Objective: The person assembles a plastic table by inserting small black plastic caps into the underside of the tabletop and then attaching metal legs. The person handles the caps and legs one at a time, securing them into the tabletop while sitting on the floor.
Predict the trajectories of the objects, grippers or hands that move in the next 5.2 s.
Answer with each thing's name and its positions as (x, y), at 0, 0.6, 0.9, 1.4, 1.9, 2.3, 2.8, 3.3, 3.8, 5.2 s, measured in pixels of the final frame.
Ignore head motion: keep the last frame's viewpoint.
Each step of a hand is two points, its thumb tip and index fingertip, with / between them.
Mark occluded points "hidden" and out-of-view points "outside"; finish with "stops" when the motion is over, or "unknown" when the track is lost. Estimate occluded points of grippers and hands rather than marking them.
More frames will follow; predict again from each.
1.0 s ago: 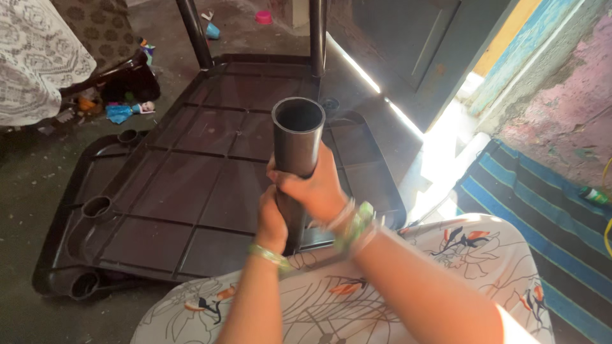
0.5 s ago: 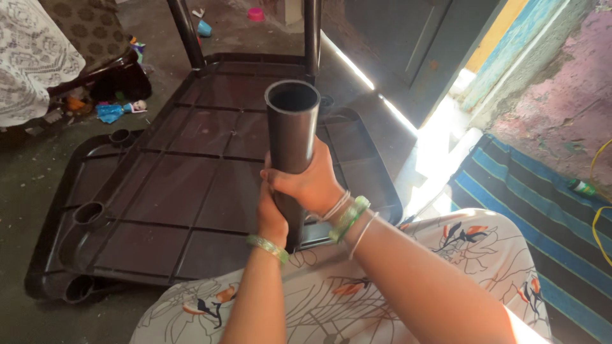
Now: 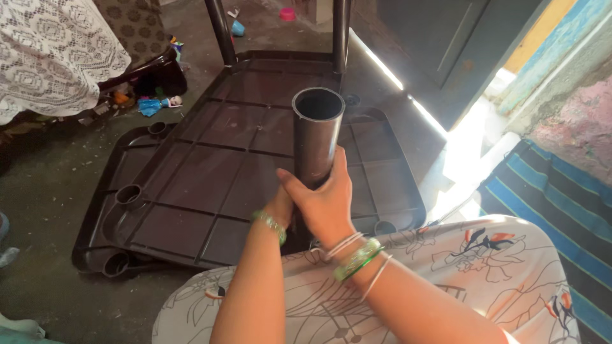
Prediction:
dark brown tubular table leg: (312, 172) (293, 159) (294, 173) (288, 160) (301, 178) (287, 160) (279, 178) (281, 159) (256, 124) (243, 44)
dark brown plastic tabletop with two legs attached: (239, 161) (239, 161) (239, 161) (239, 161) (239, 161) (239, 161) (239, 161) (239, 161) (263, 136) (265, 125)
left hand: (298, 177)/(319, 182) (267, 182)/(284, 173) (289, 175)/(314, 178) (261, 182)/(271, 163) (294, 182)/(313, 183) (268, 173)/(284, 158) (266, 197)/(278, 186) (301, 221)/(324, 203) (290, 173)/(293, 158) (279, 100)/(282, 98)
right hand: (283, 174)/(311, 156) (280, 178)/(276, 154) (270, 175)/(297, 146) (273, 179)/(270, 154) (272, 183)/(301, 171) (268, 171)/(277, 139) (270, 210)/(273, 181) (314, 199)/(319, 186) (291, 225)/(312, 189) (312, 190)/(343, 141)

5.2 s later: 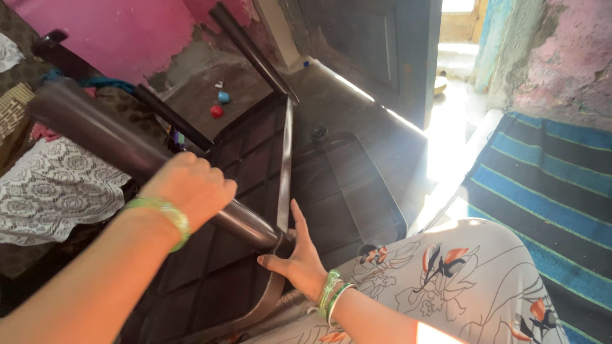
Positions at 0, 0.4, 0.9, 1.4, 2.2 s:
dark brown tubular table leg: (158, 172) (31, 170) outside outside (56, 322)
dark brown plastic tabletop with two legs attached: (229, 205) (251, 159) (265, 164) (238, 176) (244, 173)
left hand: (206, 198)/(210, 194) (87, 172)/(97, 163) (57, 286)/(38, 240) (60, 286)/(28, 248) (95, 343)/(137, 290)
right hand: (263, 263)/(296, 200) (236, 233)/(282, 138) (190, 296)/(225, 130) (176, 280)/(119, 178) (163, 314)/(124, 231)

